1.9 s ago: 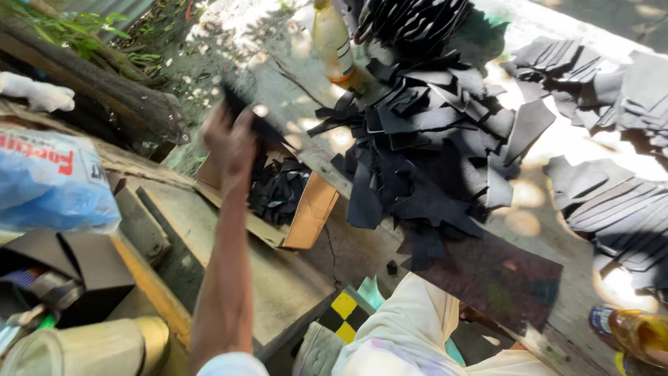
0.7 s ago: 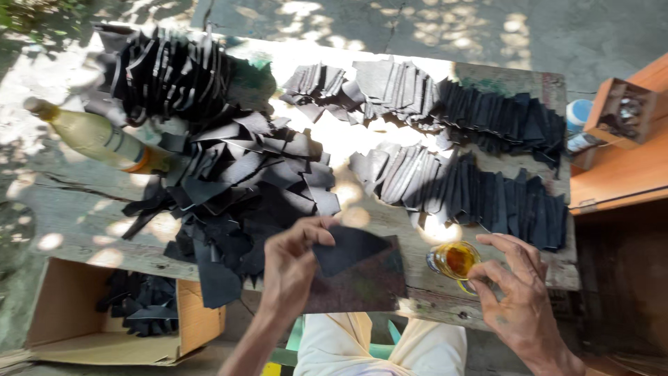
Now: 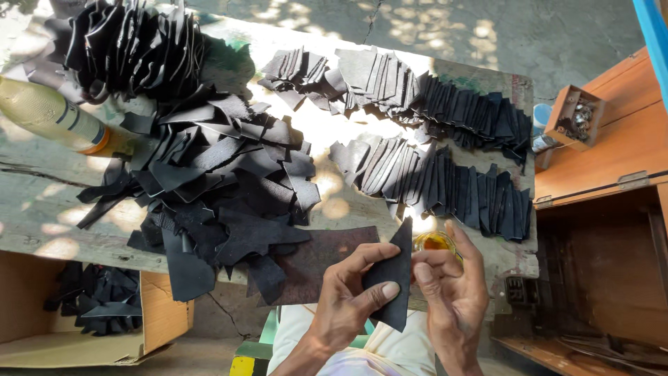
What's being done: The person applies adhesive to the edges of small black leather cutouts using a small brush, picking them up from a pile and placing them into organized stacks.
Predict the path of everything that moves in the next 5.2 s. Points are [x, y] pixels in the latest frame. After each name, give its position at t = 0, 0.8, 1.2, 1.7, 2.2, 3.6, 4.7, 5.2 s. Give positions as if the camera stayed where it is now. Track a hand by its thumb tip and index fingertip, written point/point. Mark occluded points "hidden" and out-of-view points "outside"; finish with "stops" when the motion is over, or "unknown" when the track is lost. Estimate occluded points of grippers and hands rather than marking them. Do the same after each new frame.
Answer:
triangular black leather piece: [392, 277] [389, 270] [394, 271] [378, 253] [373, 249] [345, 141] [336, 144] [336, 144]
left hand: [398, 290]/[397, 255] [396, 291]/[393, 237] [397, 291]/[393, 234] [389, 278]/[375, 219] [379, 270]/[369, 216] [332, 160]/[336, 128] [288, 175]/[301, 176] [290, 150]/[289, 155]
right hand: [417, 267]/[445, 224] [420, 294]/[413, 263] [420, 299]/[411, 260] [408, 312]/[407, 281] [413, 333]/[400, 301] [455, 264]/[434, 243] [461, 269]/[434, 257] [442, 274]/[433, 262]

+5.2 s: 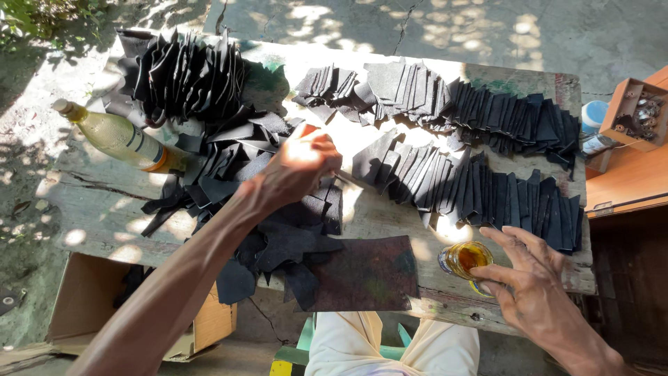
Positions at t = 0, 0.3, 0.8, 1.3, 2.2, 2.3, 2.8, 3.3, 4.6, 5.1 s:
narrow black leather strip: hidden hidden hidden [355, 191] [443, 291] [437, 286] [429, 265] [423, 258] [374, 173] hidden
left hand: [331, 162]/[330, 167] [340, 176]/[346, 169] [347, 197]/[359, 181] [363, 180]/[369, 152] [441, 310]/[443, 258] [437, 303]/[437, 251] [432, 285]/[428, 233] [428, 278]/[419, 228] [390, 177]/[382, 146] [361, 142]/[364, 119]
right hand: [483, 293]/[473, 279] [482, 284]/[474, 278] [478, 285]/[472, 277] [483, 287]/[477, 277] [470, 292]/[476, 250] [464, 300]/[464, 261] [452, 323]/[443, 284] [447, 334]/[444, 302] [492, 288]/[482, 264] [501, 286]/[467, 265]

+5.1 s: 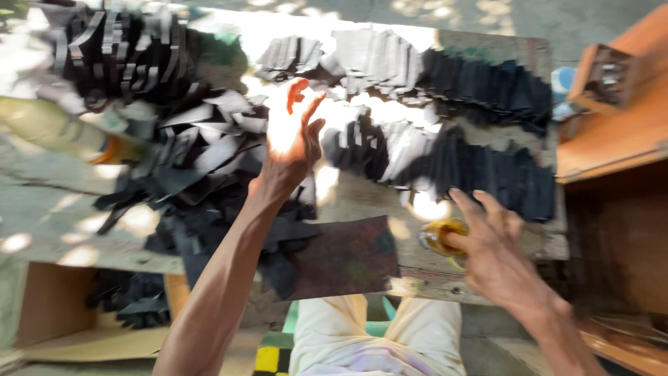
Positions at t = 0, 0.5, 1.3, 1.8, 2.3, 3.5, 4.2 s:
notched black leather piece: hidden [267, 232] [328, 240] [359, 261] [359, 263] [351, 267] [355, 267]
left hand: [324, 121]/[324, 95] [266, 249]/[262, 224] [321, 224]/[312, 176] [344, 264]/[348, 224] [347, 264]/[349, 226] [337, 266]/[347, 240] [341, 278]/[337, 262]
right hand: [474, 261]/[441, 243] [484, 253]/[465, 247] [469, 256]/[454, 243] [466, 266]/[451, 254] [424, 304]/[424, 283] [372, 305]/[383, 260] [373, 287]/[398, 261]

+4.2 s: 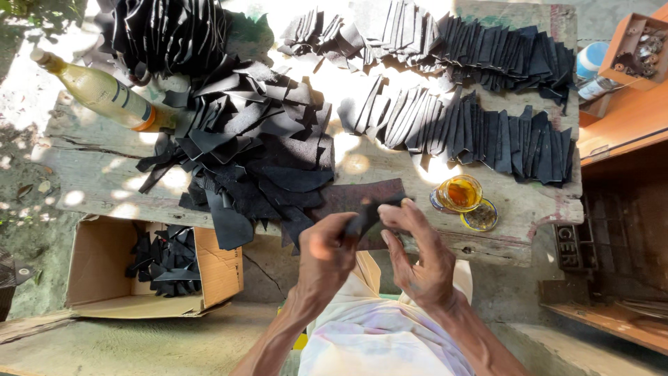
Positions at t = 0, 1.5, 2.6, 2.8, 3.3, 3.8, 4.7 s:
notched black leather piece: [371, 215] [347, 233] [350, 231] [348, 230] [349, 227] stops
left hand: [358, 230]/[355, 216] [334, 261]/[345, 265] [333, 260]/[345, 272] [333, 261]/[345, 269] [335, 246]/[347, 260] [347, 259]/[352, 270] [362, 243]/[365, 262]
right hand: [387, 235]/[411, 205] [362, 238]/[363, 183] [362, 228]/[364, 173] [362, 234]/[364, 173] [360, 236]/[360, 172] [362, 240]/[364, 172] [364, 230]/[359, 175]

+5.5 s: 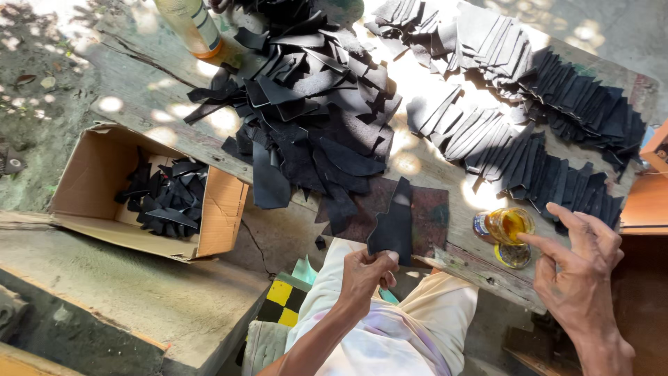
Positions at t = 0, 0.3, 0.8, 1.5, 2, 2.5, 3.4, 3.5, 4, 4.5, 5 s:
notched black leather piece: [394, 225] [397, 224] [400, 225] [402, 231] [397, 236] [392, 242] [393, 255] [395, 255] [344, 209] [83, 183] hidden
left hand: [395, 256]/[393, 265] [383, 251]/[383, 262] [376, 245]/[382, 255] [386, 251]/[384, 254] [402, 285]/[390, 253] [421, 301]/[397, 259] [423, 312]/[407, 277] [421, 312]/[407, 277] [317, 254]/[317, 250] [119, 170]/[76, 170] [364, 132]/[373, 133]
right hand: [551, 260]/[528, 247] [551, 258]/[526, 243] [547, 260]/[525, 245] [542, 262]/[522, 248] [543, 265]/[536, 244] [441, 290]/[459, 250] [441, 281]/[458, 243] [440, 281]/[459, 242] [543, 264]/[540, 244] [550, 266]/[530, 248] [524, 272]/[524, 255]

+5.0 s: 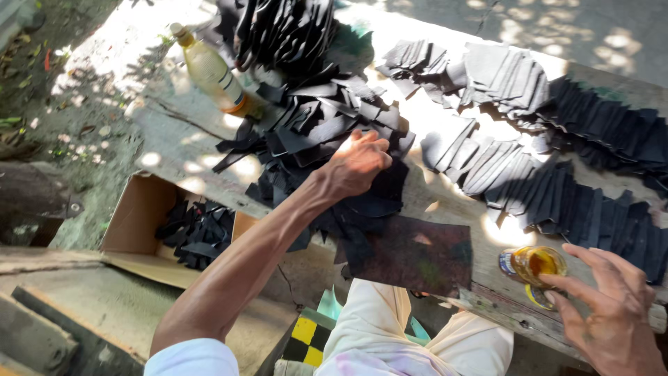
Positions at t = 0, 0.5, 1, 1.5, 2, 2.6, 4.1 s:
wide tapered black leather piece: hidden [395, 153] [471, 289] [476, 311] [477, 307] [466, 272] [451, 145]
left hand: [373, 167]/[381, 167] [384, 162]/[365, 155] [475, 292]/[472, 274] [482, 322]/[491, 274] [483, 317]/[491, 270] [476, 288]/[468, 233] [436, 145]/[448, 114]
right hand: [551, 301]/[549, 284] [554, 295]/[547, 280] [525, 298]/[543, 270] [502, 304]/[516, 271] [510, 308]/[508, 274] [498, 329]/[492, 292] [568, 307]/[552, 288]

